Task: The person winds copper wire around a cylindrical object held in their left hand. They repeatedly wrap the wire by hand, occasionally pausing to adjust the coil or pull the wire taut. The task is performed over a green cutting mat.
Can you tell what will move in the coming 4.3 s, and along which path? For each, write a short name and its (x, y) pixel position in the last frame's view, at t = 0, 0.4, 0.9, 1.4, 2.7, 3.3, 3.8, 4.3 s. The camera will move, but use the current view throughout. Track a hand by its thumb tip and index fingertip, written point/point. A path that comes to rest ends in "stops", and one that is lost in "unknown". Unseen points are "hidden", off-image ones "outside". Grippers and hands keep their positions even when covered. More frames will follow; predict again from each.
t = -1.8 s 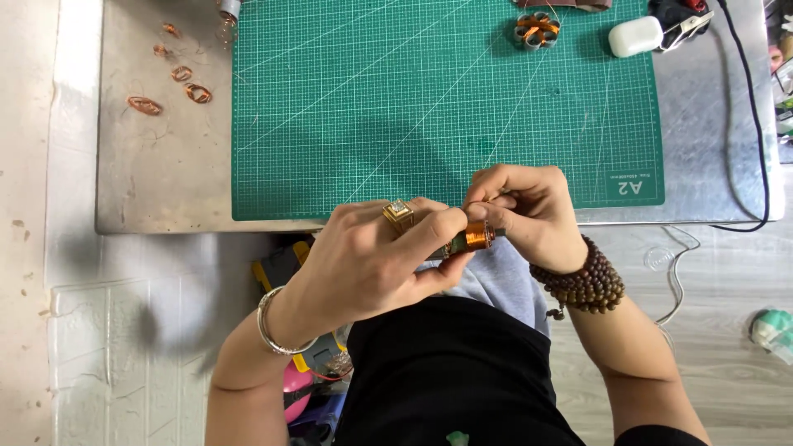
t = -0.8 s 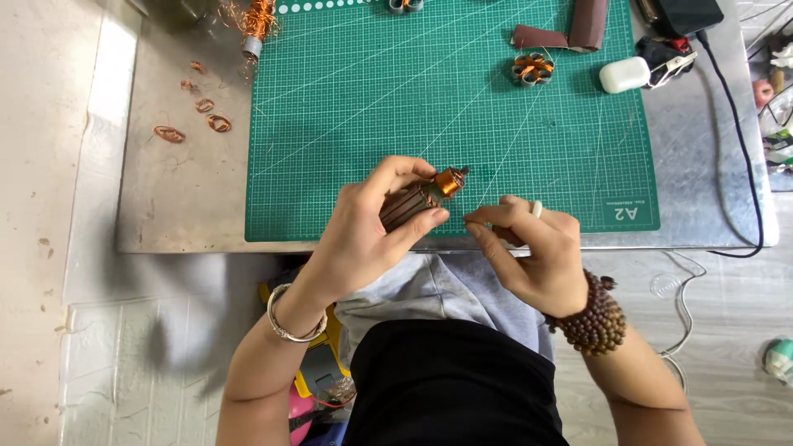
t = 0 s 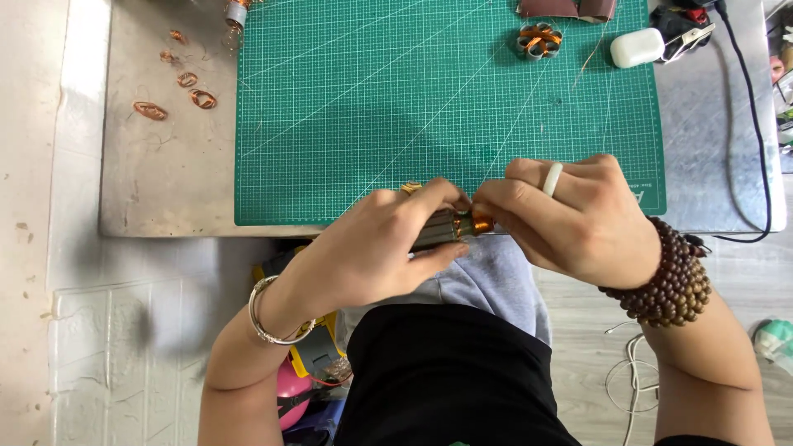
motor armature with copper winding: (444, 228) (443, 234) (454, 248) (458, 254) (426, 193) (436, 205) (437, 195) (443, 199)
left hand: (464, 254)/(458, 210) (474, 262)/(461, 218) (481, 263)/(464, 222) (483, 269)/(458, 239) (429, 180)/(434, 173) (449, 193)/(442, 195) (438, 185)/(435, 186) (450, 190)/(442, 193)
right hand: (483, 201)/(485, 193) (483, 190)/(483, 186) (480, 207)/(481, 206) (486, 209)/(485, 211) (484, 207)/(492, 175) (465, 205)/(461, 183) (467, 198)/(465, 180) (467, 192)/(473, 170)

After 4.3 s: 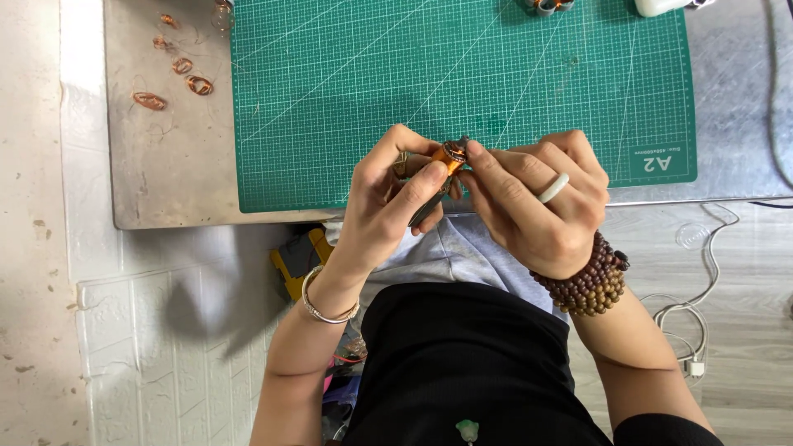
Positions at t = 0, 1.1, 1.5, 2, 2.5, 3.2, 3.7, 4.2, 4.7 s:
motor armature with copper winding: (437, 177) (439, 171) (432, 164) (422, 156) (439, 171) (461, 214) (463, 232) (464, 237) (454, 242)
left hand: (444, 168)/(437, 171) (445, 161)/(449, 152) (442, 160)/(444, 146) (440, 172)/(436, 145) (450, 187)/(446, 141) (474, 219)/(453, 192) (478, 239)/(458, 206) (468, 230)/(453, 216) (468, 241)/(474, 253)
right hand: (464, 168)/(469, 144) (468, 165)/(463, 158) (467, 164)/(462, 156) (476, 168)/(467, 167) (475, 181)/(469, 170) (479, 179)/(473, 171) (482, 199)/(479, 187) (482, 181)/(484, 178) (478, 191)/(475, 187)

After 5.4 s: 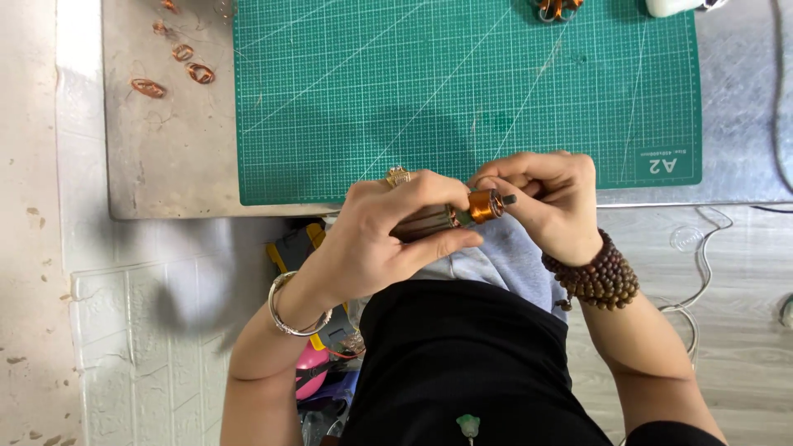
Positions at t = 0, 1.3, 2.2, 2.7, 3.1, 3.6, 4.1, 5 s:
motor armature with copper winding: (449, 214) (440, 193) (431, 194) (434, 198) (448, 199) (456, 202) (461, 212) (469, 208)
left hand: (477, 240)/(469, 198) (435, 190)/(468, 176) (443, 215)/(468, 191) (440, 205)/(470, 190) (450, 206)/(473, 204) (454, 202)/(475, 212) (468, 209)/(475, 236) (473, 204)/(471, 240)
right hand: (484, 182)/(478, 183) (487, 191)/(486, 185) (489, 202)/(489, 200) (480, 242)/(466, 231) (469, 192)/(482, 177) (478, 192)/(483, 187) (487, 201)/(493, 200) (484, 204)/(497, 206)

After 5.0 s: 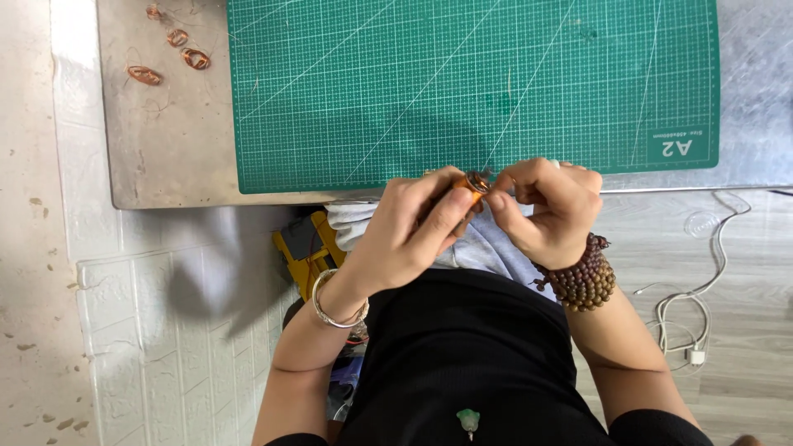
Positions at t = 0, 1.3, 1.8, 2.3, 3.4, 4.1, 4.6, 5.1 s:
motor armature with copper winding: (463, 196) (458, 205) (480, 225) (483, 239) (491, 224) (484, 208) (490, 209) (471, 227)
left hand: (468, 191)/(466, 229) (467, 214)/(491, 186) (505, 233)/(497, 190) (515, 253)/(504, 240) (496, 229)/(490, 206) (467, 198)/(486, 189) (486, 210)/(495, 192) (499, 238)/(495, 194)
right hand: (483, 191)/(496, 193) (489, 208)/(505, 200) (538, 228)/(505, 198) (520, 208)/(510, 204) (593, 105)/(575, 123) (501, 212)/(493, 188) (505, 215)/(499, 194) (505, 220)/(486, 177)

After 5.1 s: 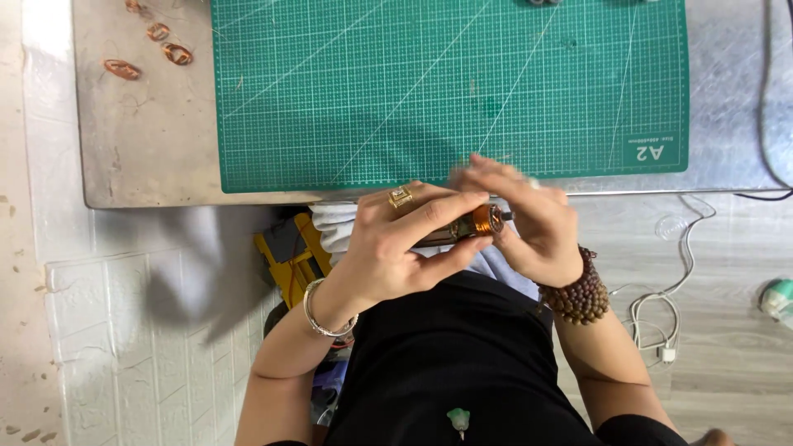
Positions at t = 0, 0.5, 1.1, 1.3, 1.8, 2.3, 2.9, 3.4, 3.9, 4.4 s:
motor armature with copper winding: (458, 228) (430, 208) (377, 215) (354, 211) (350, 210) (367, 227) (395, 236) (421, 255) (424, 256) (429, 269)
thin copper wire strand: hidden hidden (452, 161) (528, 131) (456, 127) (456, 127) (443, 174) (433, 210) hidden hidden
left hand: (485, 238)/(481, 196) (453, 211)/(442, 178) (407, 220)/(392, 180) (386, 209)/(366, 177) (382, 211)/(365, 180) (402, 232)/(381, 192) (431, 259)/(407, 208) (451, 263)/(426, 243) (449, 259)/(429, 229) (456, 269)/(432, 242)
right hand: (491, 221)/(472, 179) (552, 158)/(542, 171) (655, 117)/(634, 142) (741, 87)/(718, 99) (615, 137)/(606, 110) (426, 221)/(422, 195) (448, 181)/(433, 177) (437, 183)/(433, 176) (442, 213)/(443, 212) (464, 195)/(460, 211)

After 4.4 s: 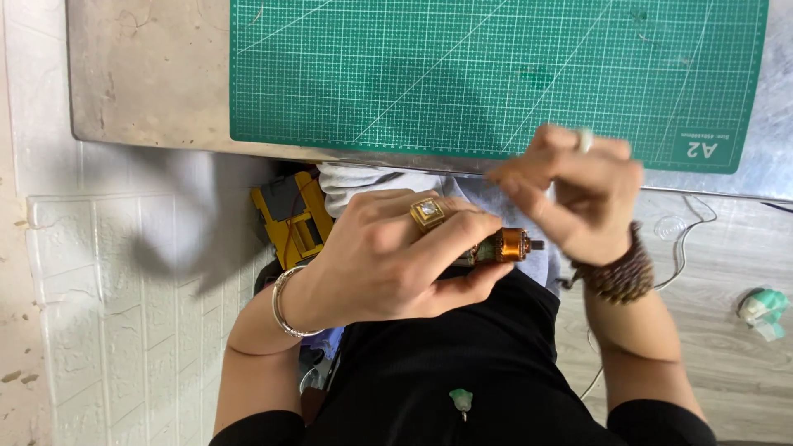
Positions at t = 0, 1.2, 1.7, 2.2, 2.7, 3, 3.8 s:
motor armature with copper winding: (481, 251) (497, 250) (497, 238) (482, 232) (490, 234) (499, 240) (481, 171)
left hand: (510, 254)/(490, 222) (512, 263)/(493, 231) (504, 251)/(481, 231) (504, 237)/(478, 217) (504, 243)/(480, 214) (506, 245)/(500, 209) (485, 195)/(492, 143)
right hand: (517, 172)/(509, 190) (573, 163)/(546, 123) (533, 247)/(526, 226) (521, 231)/(507, 215) (509, 209)/(514, 200) (508, 207)/(511, 201) (513, 198)/(510, 188)

